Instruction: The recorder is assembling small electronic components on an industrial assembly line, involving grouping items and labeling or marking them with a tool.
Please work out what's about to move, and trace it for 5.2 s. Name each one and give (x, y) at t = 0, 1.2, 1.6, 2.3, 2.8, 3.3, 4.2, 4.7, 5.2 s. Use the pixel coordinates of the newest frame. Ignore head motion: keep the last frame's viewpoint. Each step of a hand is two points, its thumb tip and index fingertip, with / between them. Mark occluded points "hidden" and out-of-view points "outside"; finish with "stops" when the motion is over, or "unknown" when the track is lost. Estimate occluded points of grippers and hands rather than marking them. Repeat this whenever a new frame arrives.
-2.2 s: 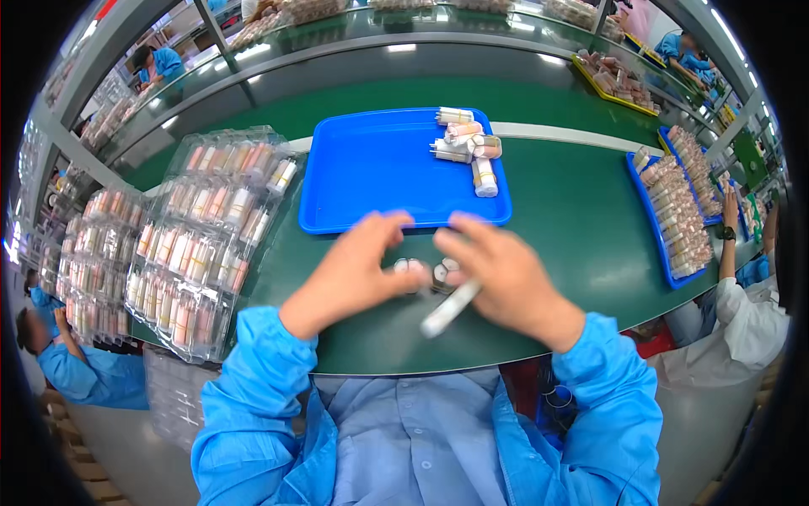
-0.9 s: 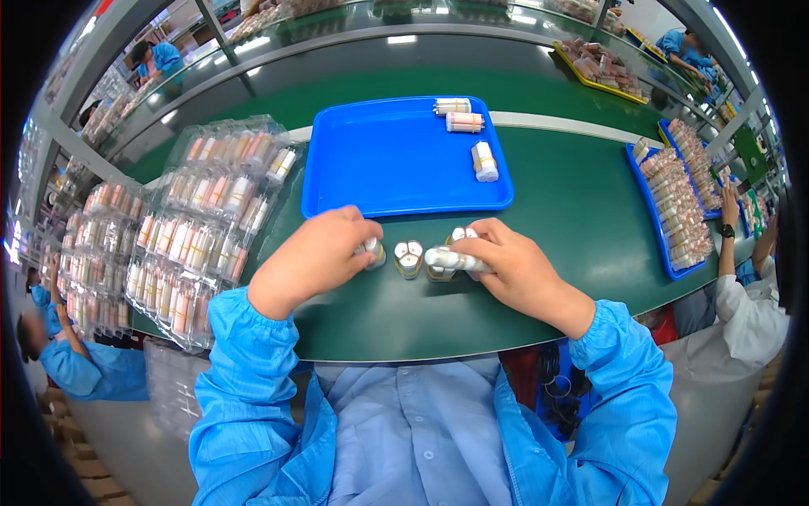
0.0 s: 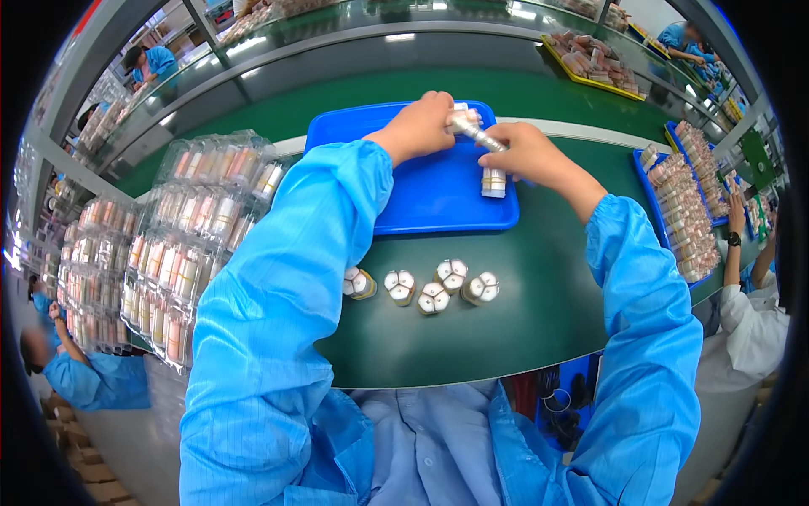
tape-wrapped hand tool with metal tip: (482, 137) (456, 113) (503, 167) (750, 285) hidden hidden (504, 79) (506, 110) (409, 180)
blue plastic tray: (412, 170) (412, 170) (412, 166) (538, 24) hidden hidden hidden hidden hidden
yellow tray piled with component bundles: (592, 66) (592, 66) (592, 66) (592, 66) (592, 66) (592, 66) (525, 49) (513, 70) (454, 118)
banded bundle of three cylinders: hidden (422, 125) (286, 233) (284, 270) stops
banded bundle of three cylinders: (463, 119) (332, 296) stops
banded bundle of three cylinders: (494, 180) (509, 283) stops
left hand: (449, 137)/(454, 105) (350, 171)/(341, 141) (287, 233)/(285, 203) (242, 224)/(299, 201) (259, 245)/(293, 215) (253, 262)/(283, 225) (221, 270)/(262, 240) (226, 258)/(270, 226) (247, 245)/(294, 218)
right hand: (483, 163)/(480, 147) (434, 145)/(441, 130) (523, 170)/(490, 154) (705, 234)/(716, 214) unknown

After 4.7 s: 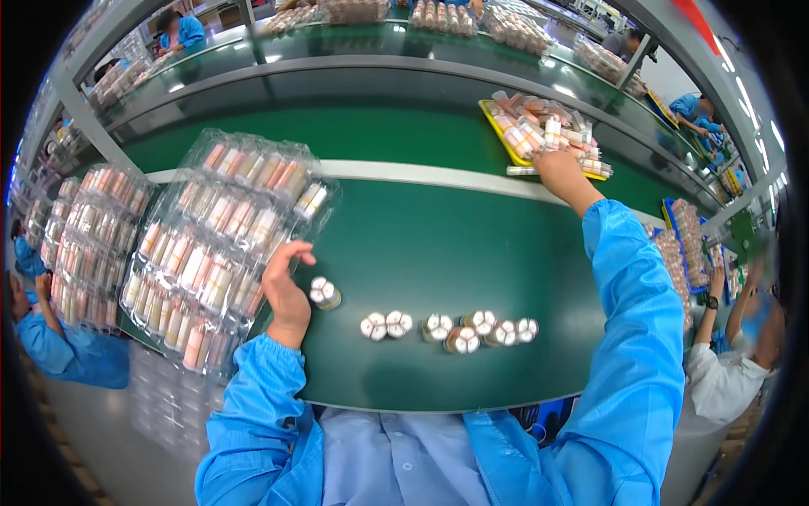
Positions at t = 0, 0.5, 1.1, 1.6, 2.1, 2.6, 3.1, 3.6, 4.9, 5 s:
tape-wrapped hand tool with metal tip: (530, 171) (440, 225) (569, 364) (448, 370) (443, 363) (434, 357) (437, 361) (443, 359) (415, 384) (422, 381)
yellow tray piled with component bundles: (544, 135) (491, 184) (463, 199) stops
banded bundle of three cylinders: (325, 293) (325, 293) (320, 298) (372, 373) (368, 372) (367, 375) (366, 376) (365, 373) (290, 334) (290, 334)
left hand: (268, 275)/(307, 245) (298, 267)/(338, 245) (328, 306)/(331, 276) (380, 385)/(375, 356) (375, 379)/(369, 354) (381, 382)/(369, 357) (376, 386)/(363, 340) (376, 375)/(359, 337) (314, 331)/(281, 309) (322, 336)/(290, 314)
right hand: (544, 165)/(540, 161) (461, 217)/(461, 214) (490, 377)/(505, 367) (415, 376)/(429, 369) (386, 366)/(392, 361) (381, 361)/(389, 359) (384, 357)/(391, 357) (388, 356)/(393, 356) (378, 375)/(382, 374) (382, 373)/(385, 372)

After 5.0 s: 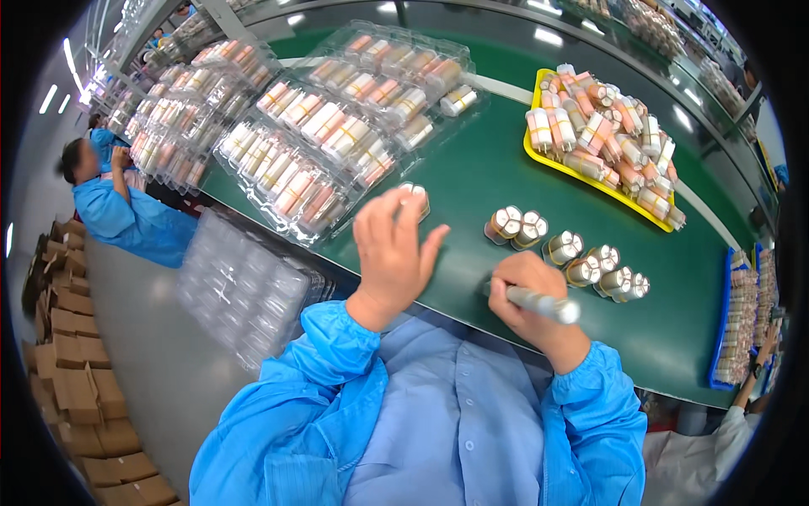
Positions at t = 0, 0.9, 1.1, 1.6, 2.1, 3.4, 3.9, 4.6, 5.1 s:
tape-wrapped hand tool with metal tip: (533, 301) (569, 278) (557, 278) (567, 275) (581, 265) (554, 291) (504, 302) (488, 324) (477, 337)
banded bundle of three cylinders: (503, 225) (485, 273) (484, 273) (486, 276) (485, 270) (416, 251) (408, 219) hidden hidden
left hand: (439, 227)/(420, 184) (493, 290)/(484, 259) (495, 289)/(483, 257) (484, 295)/(494, 247) (482, 288)/(488, 244) (415, 249)/(409, 209) (426, 213)/(420, 180) (387, 71)/(382, 49) (420, 130)/(425, 102)
right hand: (493, 282)/(500, 279) (512, 261)/(520, 266) (507, 264)/(514, 267) (513, 259)/(521, 262) (522, 253)/(529, 257) (499, 275)/(508, 275) (470, 295)/(482, 295) (465, 305)/(479, 304) (463, 315)/(478, 311)

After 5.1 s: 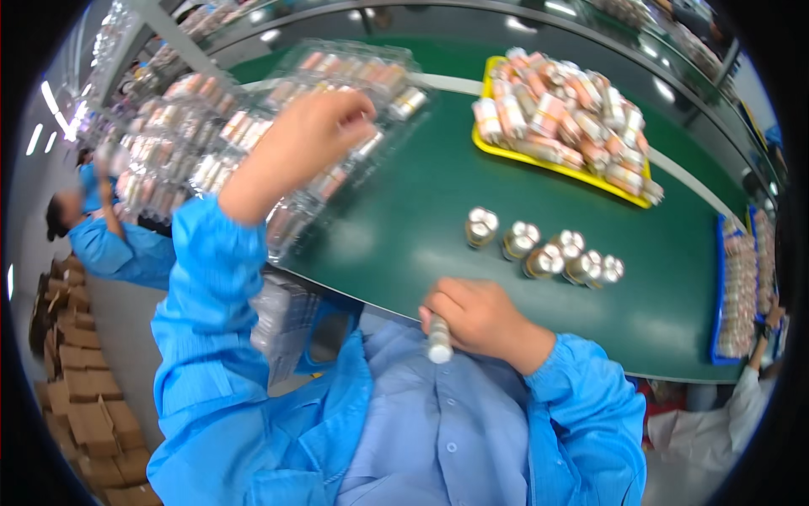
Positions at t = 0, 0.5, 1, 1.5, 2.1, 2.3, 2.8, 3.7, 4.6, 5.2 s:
tape-wrapped hand tool with metal tip: (439, 336) (553, 245) (509, 245) (503, 253) (496, 251) (518, 247) (498, 251) (541, 455) (545, 273) (529, 268)
banded bundle of three cylinders: (480, 228) (442, 249) (438, 259) (435, 258) (432, 266) (428, 263) (434, 265) (391, 229) stops
banded bundle of three cylinders: (520, 240) hidden hidden hidden hidden hidden hidden (518, 239) (453, 274) (452, 275)
left hand: (362, 141)/(365, 112) (453, 261)/(460, 220) (445, 273)/(454, 231) (443, 272)/(443, 223) (440, 277)/(437, 219) (433, 279)/(434, 224) (439, 276)/(440, 234) (524, 252)/(523, 210) (461, 288)/(467, 259) (464, 283)/(464, 243)
right hand: (423, 316)/(437, 310) (473, 242)/(483, 249) (451, 236)/(463, 242) (449, 240)/(460, 247) (444, 245)/(455, 251) (452, 240)/(462, 248) (447, 247)/(452, 247) outside (479, 252)/(493, 258) (471, 256)/(484, 264)

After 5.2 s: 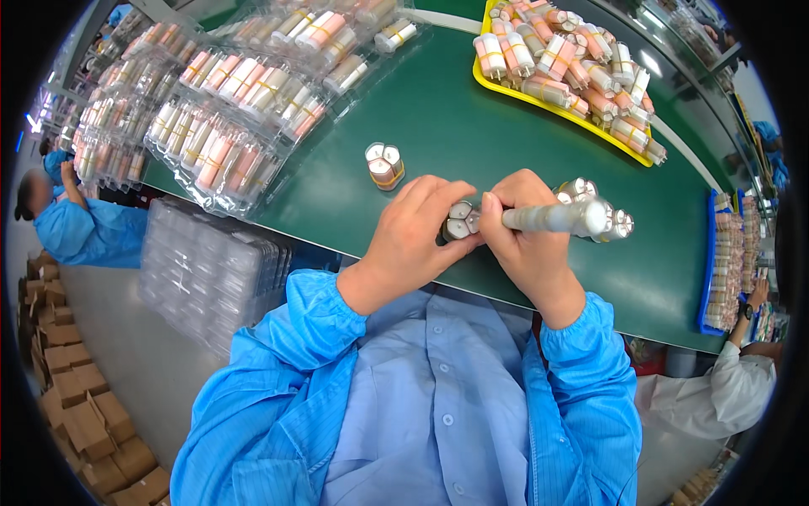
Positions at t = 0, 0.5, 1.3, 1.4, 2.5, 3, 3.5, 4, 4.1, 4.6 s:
tape-wrapped hand tool with metal tip: (546, 219) (543, 224) (549, 213) (545, 214) (526, 234) (494, 236) (484, 252) (481, 256) (476, 263) (502, 331)
banded bundle of three cylinders: (461, 221) (455, 226) (451, 225) (453, 226) (344, 189) (358, 177) hidden hidden hidden hidden
left hand: (464, 232)/(470, 186) (453, 245)/(468, 180) (446, 247)/(463, 181) (445, 249)/(465, 181) (361, 199)/(340, 157) (385, 172)/(376, 131) (267, 21)/(272, 4) (260, 10)/(255, 1) (250, 10)/(246, 0) (532, 234)/(557, 184)
right hand: (479, 200)/(494, 210) (478, 203)/(491, 209) (476, 196)/(490, 204) (472, 198)/(484, 206) (463, 211)/(477, 217) (448, 226)/(463, 228) (445, 230)/(462, 235) (445, 232)/(462, 236) (440, 239)/(458, 241) (465, 273)/(477, 275)

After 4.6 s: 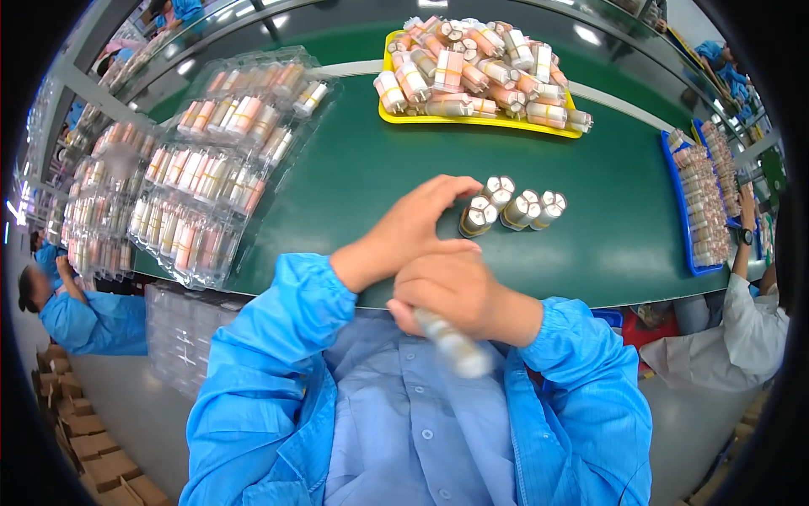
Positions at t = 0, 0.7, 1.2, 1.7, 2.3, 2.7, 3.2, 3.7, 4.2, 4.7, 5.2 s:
tape-wrapped hand tool with metal tip: (447, 339) (477, 187) (473, 195) (478, 191) (482, 187) (472, 192) (610, 156) (567, 162) (510, 188) (497, 187) (517, 182)
banded bundle of three cylinders: (478, 216) (401, 227) (402, 227) (402, 228) (402, 229) (403, 230) (335, 201) stops
banded bundle of three cylinders: (498, 194) (498, 194) (498, 194) (498, 194) (498, 194) (498, 194) (498, 194) (493, 194) (422, 215) stops
left hand: (467, 242)/(476, 189) (415, 242)/(401, 209) (418, 237)/(401, 205) (413, 250)/(402, 188) (410, 249)/(403, 184) (418, 246)/(405, 200) (359, 204)/(332, 164) (490, 219)/(488, 179) (430, 232)/(427, 192) (431, 237)/(426, 198) (429, 238)/(420, 186)
right hand: (400, 295)/(409, 295) (416, 196)/(432, 201) (416, 201)/(428, 206) (418, 197)/(430, 203) (419, 194)/(433, 202) (414, 199)/(428, 203) (560, 122)/(553, 131) (507, 140)/(514, 149) (447, 185)/(461, 192) (436, 190)/(451, 198) (446, 181)/(457, 191)

